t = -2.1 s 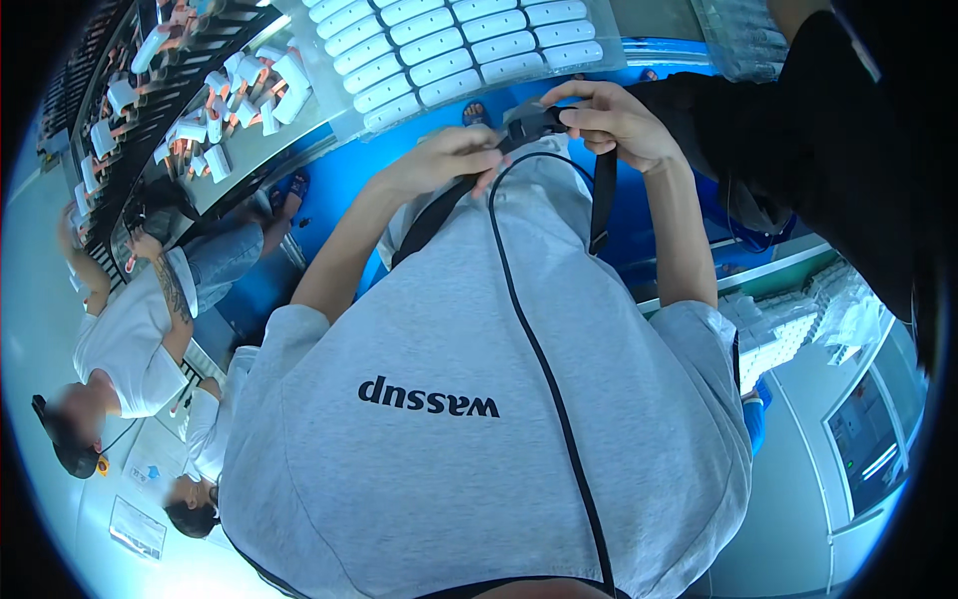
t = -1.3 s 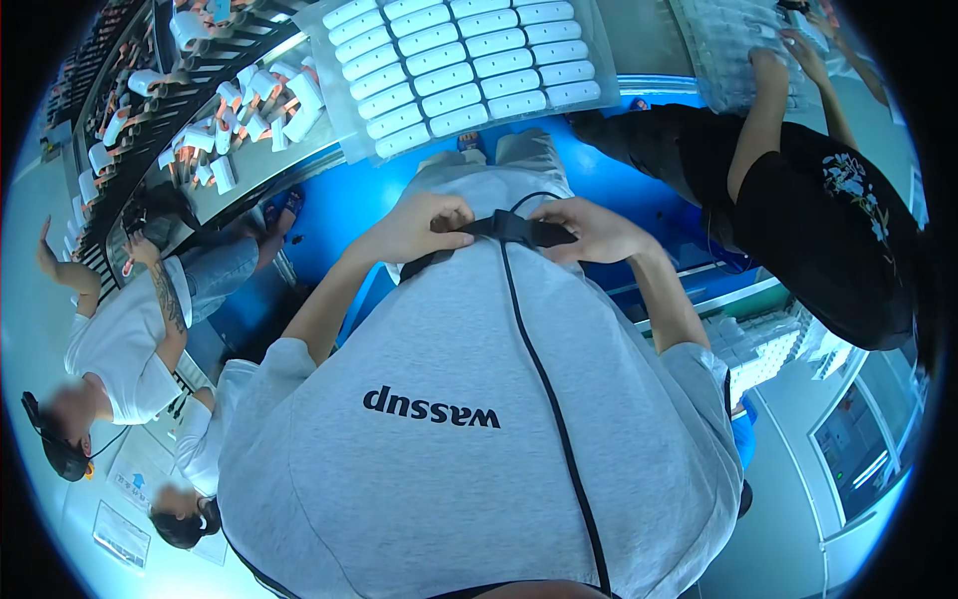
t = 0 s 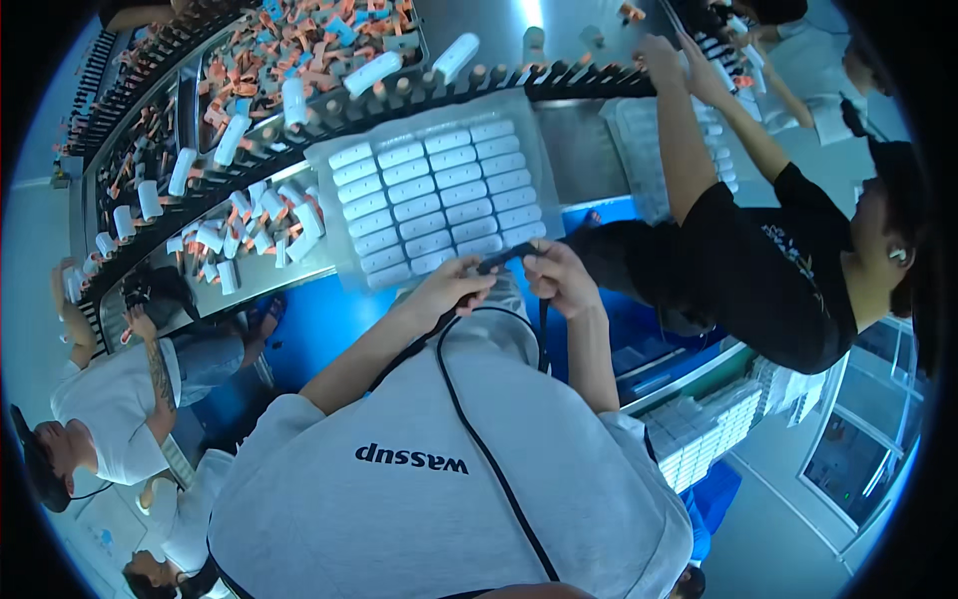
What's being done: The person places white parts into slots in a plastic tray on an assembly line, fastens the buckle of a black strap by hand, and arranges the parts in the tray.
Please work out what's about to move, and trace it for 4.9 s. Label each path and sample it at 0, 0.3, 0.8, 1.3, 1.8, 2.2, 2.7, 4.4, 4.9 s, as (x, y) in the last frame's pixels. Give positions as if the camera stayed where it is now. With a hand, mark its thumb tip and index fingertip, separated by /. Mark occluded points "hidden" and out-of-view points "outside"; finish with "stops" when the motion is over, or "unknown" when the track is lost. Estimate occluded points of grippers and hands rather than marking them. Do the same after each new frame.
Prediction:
black strap with buckle: (509, 256) (507, 286) (453, 329) (453, 329) (453, 329) (453, 329) (453, 329) (473, 335) (456, 325)
white oblong plastic part: (350, 154) (350, 154) (353, 153) (295, 170) (224, 126) (183, 159) (282, 91) hidden hidden
white oblong plastic part: (446, 141) (446, 141) (443, 139) (403, 150) (298, 91) (226, 130) (351, 66) hidden hidden
left hand: (492, 275)/(495, 277) (462, 265)/(455, 230) (349, 165)/(347, 148) (315, 176)/(287, 168) (256, 125)/(239, 122) (215, 153)/(198, 147) (240, 221)/(215, 215) (469, 353)/(458, 337) (452, 343)/(448, 327)
right hand: (526, 259)/(532, 259) (527, 307)/(531, 296) (433, 169)/(427, 162) (410, 146)/(406, 133) (345, 89)/(306, 84) (285, 124)/(265, 140) (222, 213)/(192, 200) (482, 348)/(465, 322) (462, 339)/(464, 319)

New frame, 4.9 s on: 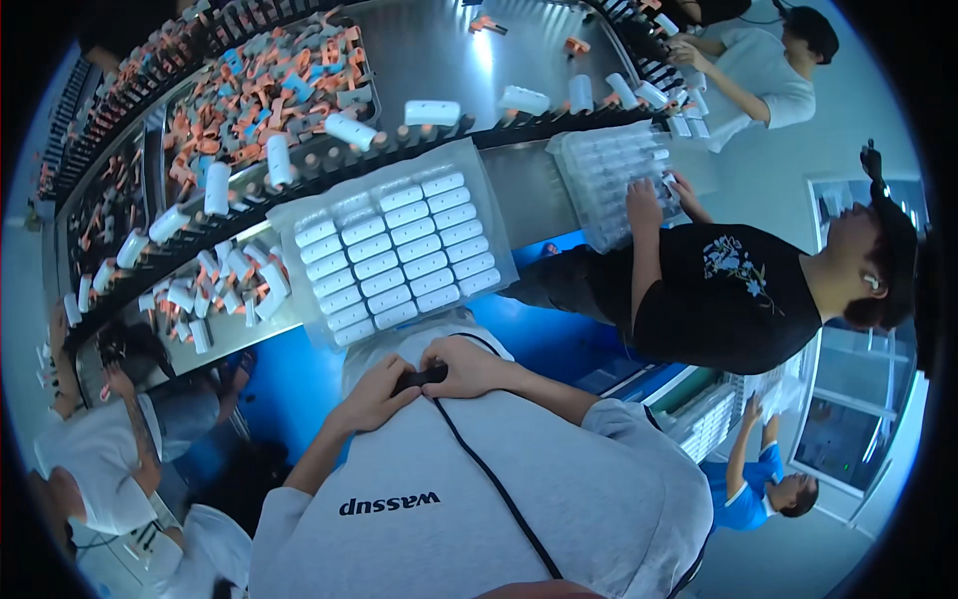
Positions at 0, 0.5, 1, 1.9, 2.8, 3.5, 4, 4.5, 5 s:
black strap with buckle: (421, 377) (417, 360) (631, 506) (768, 447) (632, 417) (582, 414) (582, 408) (576, 410) (559, 416)
left hand: (419, 394)/(414, 379) (361, 374)/(360, 379) (152, 400)/(155, 409) (678, 484)/(674, 470) (627, 457)/(638, 414) (597, 450)/(604, 391) (597, 447)/(614, 398) (587, 416)/(573, 405) (555, 416)/(534, 415)
right hand: (428, 390)/(429, 371) (423, 377)/(423, 360) (727, 541)/(735, 495) unknown

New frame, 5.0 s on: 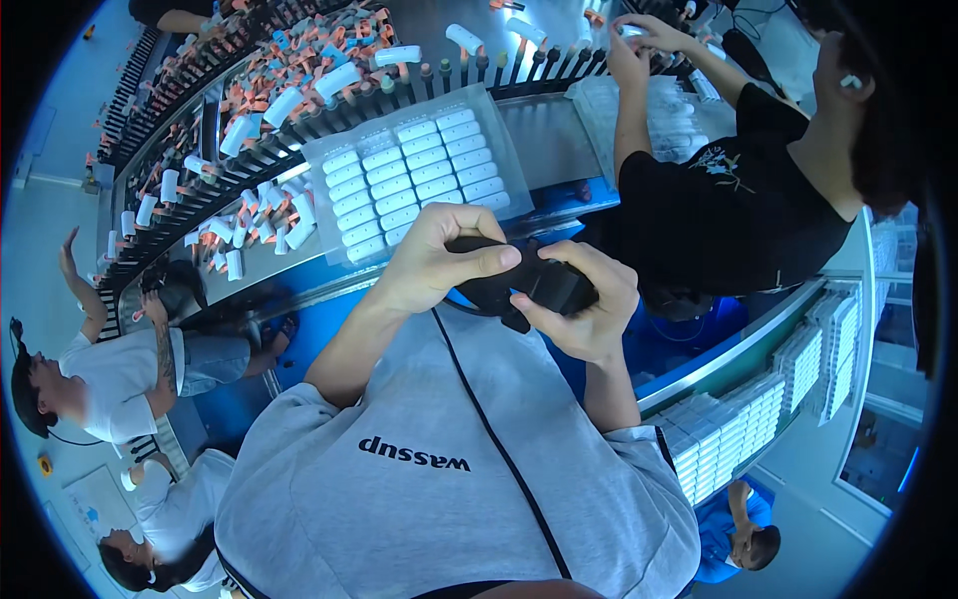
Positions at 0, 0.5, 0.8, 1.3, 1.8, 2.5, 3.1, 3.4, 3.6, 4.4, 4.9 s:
black strap with buckle: (531, 277) (519, 282) (519, 280) (511, 289) (513, 295) (697, 284) (643, 433) (730, 431) (719, 399) (726, 325) (489, 293)
white oblong plastic part: (340, 162) (340, 162) (340, 162) (340, 162) (340, 162) (340, 162) (340, 162) (340, 162) (340, 162) (351, 166) (184, 193)
left hand: (515, 257)/(497, 264) (515, 322)/(508, 289) (513, 277)/(480, 300) (535, 337)/(533, 262) (516, 327)/(505, 253) (373, 239)/(381, 230) (384, 255)/(390, 257) (333, 290)/(338, 289) (303, 336)/(307, 335) (354, 170)/(351, 161) (179, 192)/(185, 194)
right hand: (513, 296)/(541, 252) (512, 317)/(517, 240) (540, 272)/(548, 290) (530, 276)/(525, 296) (568, 290)/(557, 322) (768, 390)/(755, 362) (676, 444)/(661, 441) (749, 384)/(747, 379) (730, 240)/(726, 239) (615, 10)/(610, 22) (483, 84)/(475, 102)

